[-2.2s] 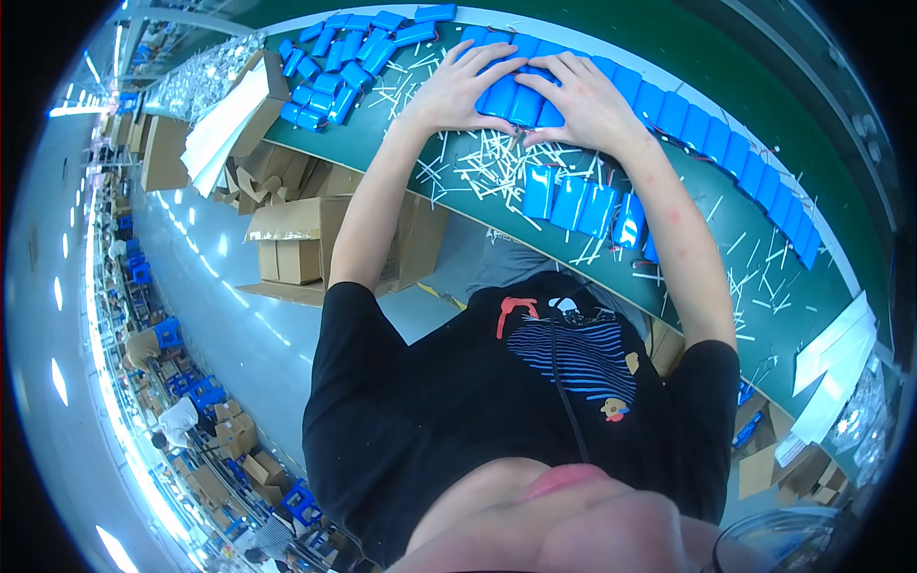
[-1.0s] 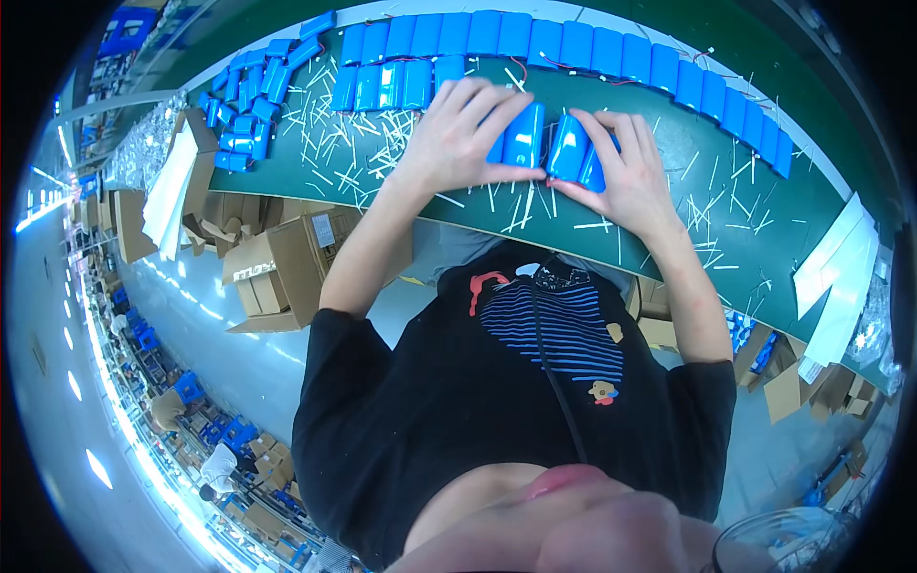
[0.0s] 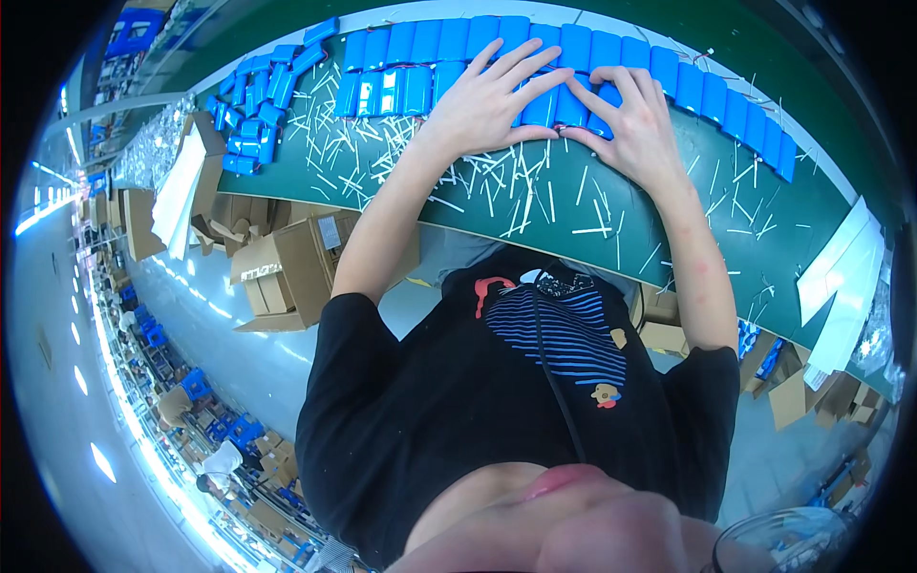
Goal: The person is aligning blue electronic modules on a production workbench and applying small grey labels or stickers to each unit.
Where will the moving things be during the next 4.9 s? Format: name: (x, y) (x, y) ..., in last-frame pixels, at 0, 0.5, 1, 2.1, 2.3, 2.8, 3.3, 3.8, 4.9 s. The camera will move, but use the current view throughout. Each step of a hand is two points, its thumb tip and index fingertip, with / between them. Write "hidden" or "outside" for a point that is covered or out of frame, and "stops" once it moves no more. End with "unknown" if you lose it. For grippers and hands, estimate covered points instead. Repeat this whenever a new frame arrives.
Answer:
pair of blue battery packs: (587, 106) (616, 119) (621, 120) (616, 112) (616, 112) (616, 112) (616, 112) (616, 112) hidden
thin backing paper strip: hidden hidden hidden (564, 66) (527, 148) hidden hidden hidden hidden
blue battery pack: hidden hidden hidden hidden hidden hidden hidden (280, 137) (312, 138)
left hand: (558, 137)/(564, 74) (605, 155)/(627, 96) (635, 144)/(639, 89) (536, 77)/(539, 74) (510, 165)/(517, 153) (379, 255)/(370, 246) (482, 302)/(486, 287) (451, 249)/(454, 245) (278, 157)/(240, 148)
right hand: (570, 129)/(573, 73) (629, 152)/(629, 112) (627, 126)/(627, 117) (621, 139)/(627, 97) (616, 134)/(619, 94) (629, 142)/(629, 100) (634, 141)/(628, 100) (653, 132)/(641, 99) (295, 156)/(259, 152)

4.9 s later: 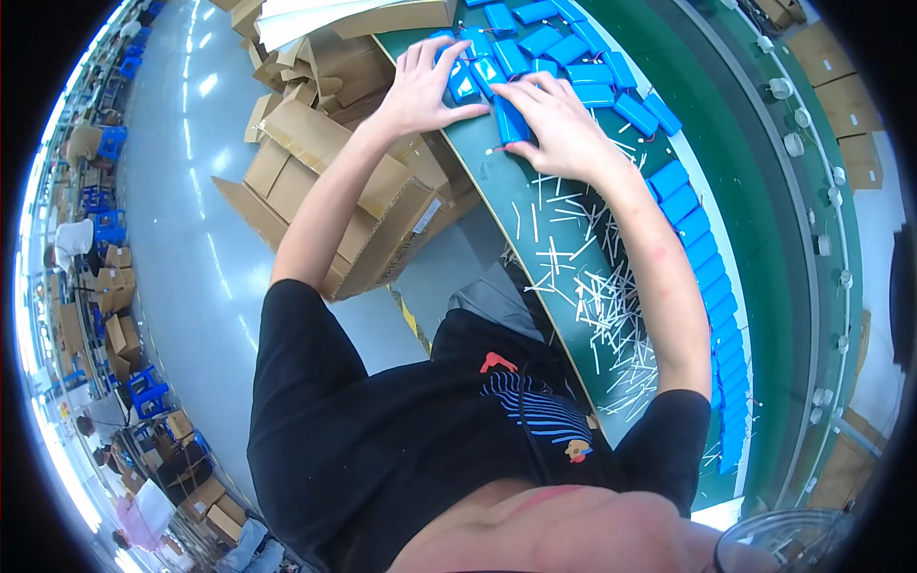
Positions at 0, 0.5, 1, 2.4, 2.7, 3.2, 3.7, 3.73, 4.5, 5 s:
blue battery pack: (512, 122) (530, 152) (561, 148) (589, 147) (591, 149) (591, 149) (598, 143) (597, 142) hidden hidden
blue battery pack: (543, 74) (543, 74) (530, 121) (563, 138) (565, 138) (565, 138) (573, 137) (572, 135) (590, 138) (716, 396)
blue battery pack: (461, 82) (462, 109) (502, 130) (536, 131) (538, 131) (538, 131) (546, 131) (546, 131) (573, 132) (715, 387)
blue battery pack: (487, 77) (487, 77) (487, 77) (507, 125) (509, 125) (509, 125) (519, 128) (518, 128) (548, 130) (548, 130)
blue battery pack: (477, 43) (477, 43) (477, 43) (482, 115) (484, 114) (484, 114) (493, 119) (492, 118) (521, 128) (521, 128)
blue battery pack: hidden (444, 47) (444, 47) (456, 109) (458, 105) (458, 105) (464, 116) (463, 114) (487, 103) (452, 56)
blue battery pack: hidden hidden hidden (476, 43) (482, 45) (418, 75) (444, 106) (443, 105) (463, 98) (430, 60)
blue battery pack: hidden hidden (589, 79) (589, 79) (590, 72) (633, 149) (629, 150) (629, 149) hidden hidden
left hand: (482, 100)/(469, 44) (495, 118)/(478, 66) (510, 149)/(514, 100) (474, 135)/(492, 83) (501, 66)/(501, 24) (426, 101)/(440, 51) (470, 139)/(490, 86) (470, 137)/(491, 83) (481, 123)/(497, 75) (456, 72)/(464, 24)
right hand: (510, 133)/(497, 86) (531, 170)/(508, 127) (562, 161)/(551, 112) (581, 157)/(579, 121) (565, 84)/(585, 54) (613, 164)/(618, 119) (549, 156)/(566, 101) (549, 155)/(565, 100) (566, 151)/(580, 102) (686, 386)/(734, 370)

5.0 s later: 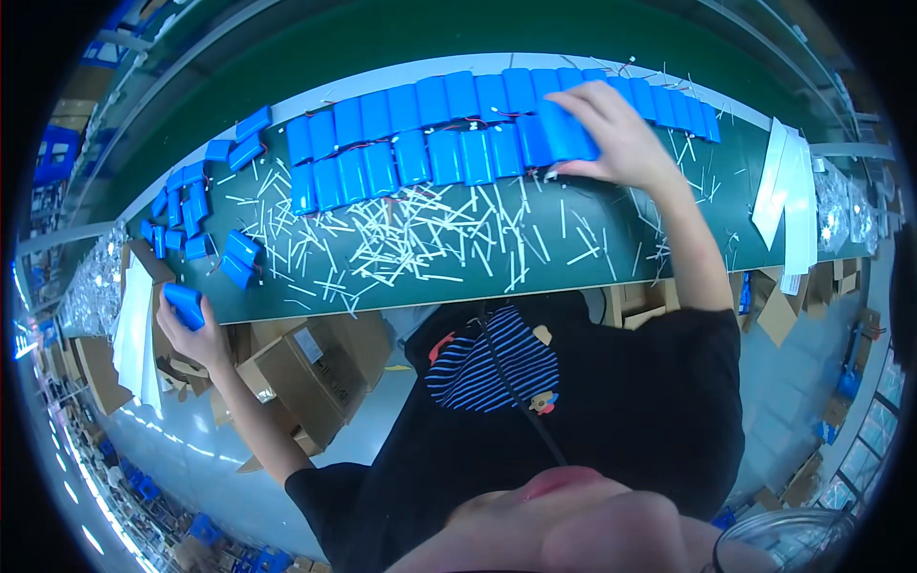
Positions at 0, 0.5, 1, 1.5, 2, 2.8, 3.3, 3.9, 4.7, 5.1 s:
blue battery pack: (583, 129) (615, 143) hidden hidden hidden hidden hidden hidden hidden hidden
blue battery pack: (560, 130) (599, 142) hidden hidden hidden hidden hidden hidden hidden hidden
blue battery pack: (238, 269) (238, 269) (238, 269) (238, 269) (238, 269) (238, 269) (238, 269) (238, 269) (238, 269) (245, 251)
blue battery pack: (186, 301) (603, 154) (669, 152) (691, 156) (688, 137) (700, 158) (700, 158) (700, 158) hidden hidden
blue battery pack: (188, 315) (571, 154) (649, 151) (679, 155) (680, 155) (682, 156) (682, 156) (682, 156) hidden hidden
blue battery pack: (254, 123) (254, 123) (254, 123) (254, 123) (254, 123) (262, 117) (676, 168) (715, 164) hidden hidden
blue battery pack: (245, 152) (245, 152) (245, 152) (245, 152) (245, 152) (474, 132) (657, 167) (431, 241) (238, 290) (238, 271)
blue battery pack: hidden hidden hidden hidden hidden hidden hidden hidden (208, 165) (233, 141)
left hand: (201, 297)/(165, 289) (596, 180)/(609, 105) (667, 177)/(672, 115) (696, 175)/(703, 135) (702, 162)/(690, 114) (275, 107)/(243, 112) (664, 192)/(691, 148) (467, 243)/(444, 194) (268, 271)/(230, 256) (268, 232)/(229, 222)
right hand: (552, 167)/(550, 96) (593, 164)/(599, 111) (728, 108)/(727, 86) (697, 106)/(692, 83) (693, 101)/(666, 82) (704, 108)/(680, 94) (696, 167)/(681, 136) (715, 160)/(724, 151) (343, 192)/(332, 185) (223, 153)/(207, 141)

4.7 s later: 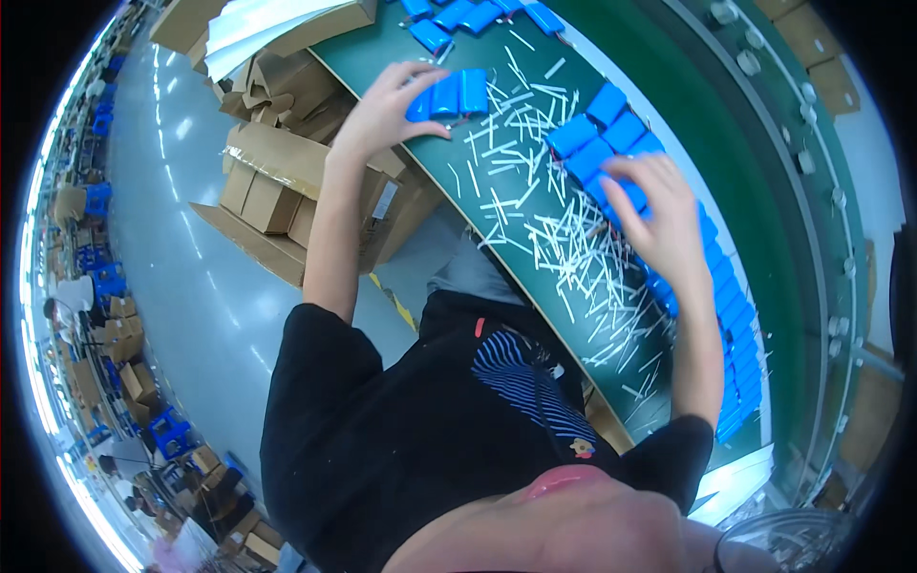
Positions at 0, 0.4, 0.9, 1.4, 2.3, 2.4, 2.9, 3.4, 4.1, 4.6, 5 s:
blue battery pack: (473, 92) (491, 91) stops
blue battery pack: (430, 36) (430, 36) (424, 40) (445, 50) (450, 46) (448, 44) (444, 34) (431, 35) (421, 46) (431, 37) (431, 37)
blue battery pack: (454, 14) (454, 14) (454, 14) (463, 27) (455, 54) (455, 54) (455, 54) (455, 54) (444, 39) (456, 35) (456, 35)
blue battery pack: (481, 17) (481, 17) (481, 17) (487, 32) (473, 19) (469, 15) (463, 11) (474, 25) stops
blue battery pack: hidden (511, 1) (507, 5) (511, 16) (506, 27) stops
blue battery pack: (545, 19) (545, 24) (556, 49) (556, 49) hidden hidden hidden hidden (556, 27) (534, 31) (534, 31)
blue battery pack: hidden outside outside outside outside outside outside outside outside (409, 5) (416, 10)
left hand: (456, 124)/(453, 76) (493, 105)/(482, 58) (450, 47)/(434, 18) (472, 40)/(465, 17) (471, 9)/(486, 5) (466, 3)/(481, 0) outside (469, 42)/(475, 20) (458, 65)/(458, 24) (450, 31)/outside (416, 22)/outside
right hand: (611, 187)/(612, 173) (532, 19)/outside (509, 21)/outside (511, 34)/(508, 8) (499, 51)/(502, 15) (502, 42)/(506, 8) (471, 22)/outside (515, 41)/(497, 8) (541, 43)/(553, 18) outside (467, 8)/outside

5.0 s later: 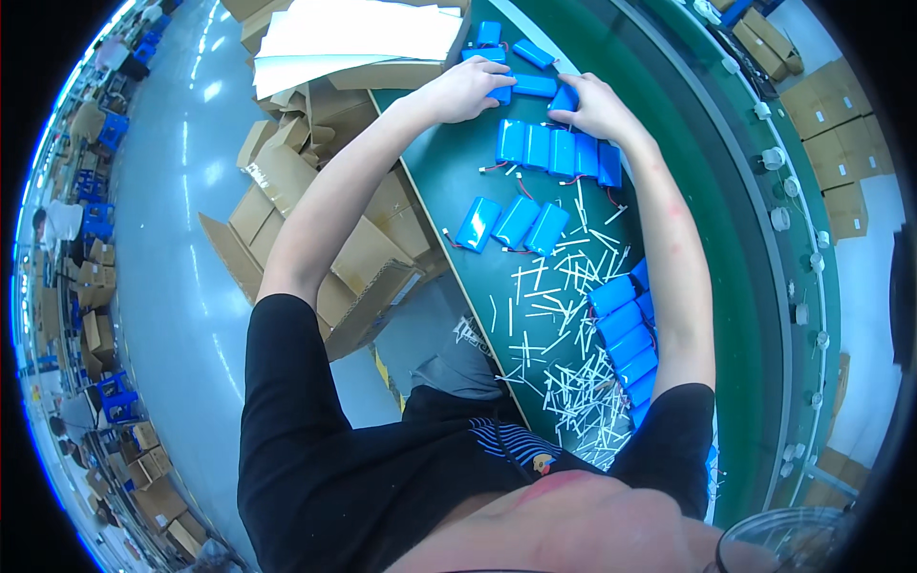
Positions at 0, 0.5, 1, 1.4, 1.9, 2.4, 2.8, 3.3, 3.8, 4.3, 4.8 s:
blue battery pack: (499, 93) (505, 93) (528, 87) (515, 93) stops
blue battery pack: (533, 54) (533, 54) (533, 54) (538, 54) (563, 74) (592, 107) hidden hidden hidden hidden hidden
blue battery pack: (483, 56) (483, 56) (483, 56) (483, 56) (483, 56) (501, 84) (482, 84) (461, 84) (466, 75) (459, 63) (459, 63)
blue battery pack: (489, 33) (489, 33) (489, 33) (489, 33) (477, 40) (486, 60) (493, 69) stops
stack of white label sheets: (358, 43) (358, 43) (358, 43) (358, 43) (358, 43) (358, 43) (358, 43) (358, 43) (358, 43) (336, 29) (352, 19)
left hand: (490, 100)/(512, 74) (509, 96)/(517, 66) (538, 100)/(542, 67) (500, 68)/(508, 43) (465, 44)/(477, 26) (492, 90)/(497, 53) (494, 93)/(490, 50) (455, 101)/(464, 57) (466, 80)/(468, 50) (410, 58)/(430, 32) (444, 45)/(453, 16)
right hand: (546, 102)/(555, 77) (544, 116)/(554, 85) (559, 99)/(560, 71) (551, 58)/(536, 41) (571, 90)/(562, 68) (570, 124)/(569, 80) (541, 116)/(547, 72) (536, 115)/(544, 73) (536, 111)/(545, 72) stops

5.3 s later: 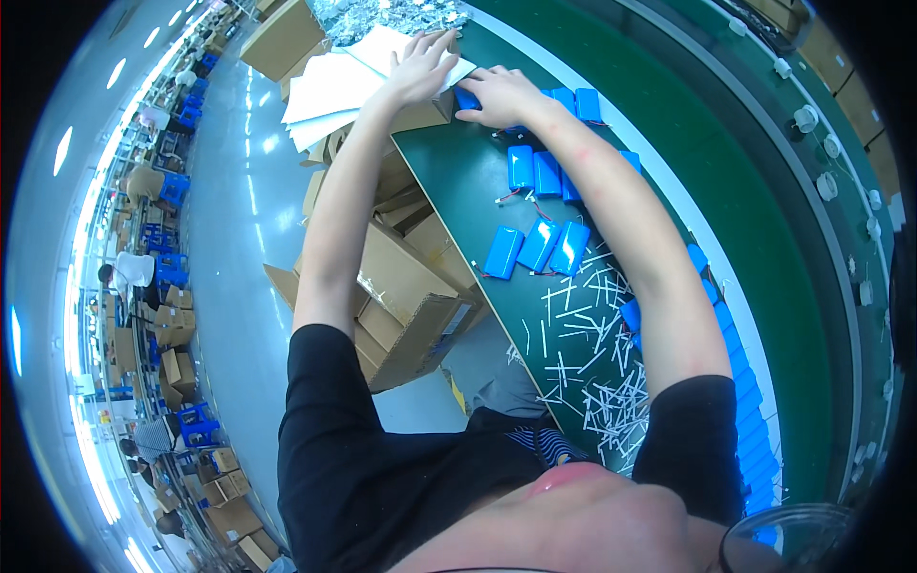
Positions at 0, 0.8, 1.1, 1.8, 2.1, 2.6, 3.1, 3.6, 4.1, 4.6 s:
blue battery pack: (503, 252) (503, 252) (503, 252) (503, 252) (503, 252) (503, 252) (503, 252) (503, 252) (512, 248) (520, 244)
blue battery pack: (570, 185) (570, 185) (570, 185) (570, 185) (570, 185) (570, 185) (570, 185) (570, 185) (570, 185) (575, 165)
blue battery pack: hidden hidden (541, 105) (583, 97) (746, 294) outside (635, 447) (632, 399) stops
blue battery pack: (565, 102) (567, 103) (568, 103) (606, 105) (755, 308) outside (642, 450) (644, 412) (641, 424) (641, 424)
blue battery pack: (587, 105) (587, 105) (591, 106) hidden hidden hidden hidden hidden hidden (655, 433)
blue battery pack: (467, 99) (472, 109) (495, 112) (490, 103) (599, 200) (640, 439) (591, 354) (602, 359) (586, 331) (586, 331)
blue battery pack: (495, 102) (505, 109) (518, 110) (510, 100) (631, 218) (649, 459) (608, 374) (617, 380) (602, 355) (602, 355)
left hand: (458, 60)/(452, 34) (482, 122)/(474, 89) (512, 127)/(498, 88) (526, 125)/(499, 76) (611, 236)/(635, 167) (618, 444)/(673, 430) (582, 372)/(632, 341) (595, 395)/(655, 351) (551, 284)/(574, 221) (575, 273)/(584, 198)
right hand: (463, 119)/(465, 81) (507, 111)/(498, 95) (576, 119)/(568, 86) (578, 124)/(581, 78) (719, 319)/(750, 267) (676, 570)/(710, 569) (608, 446)/(657, 414) (607, 402)/(655, 368) (632, 392)/(654, 360) (577, 185)/(574, 130)

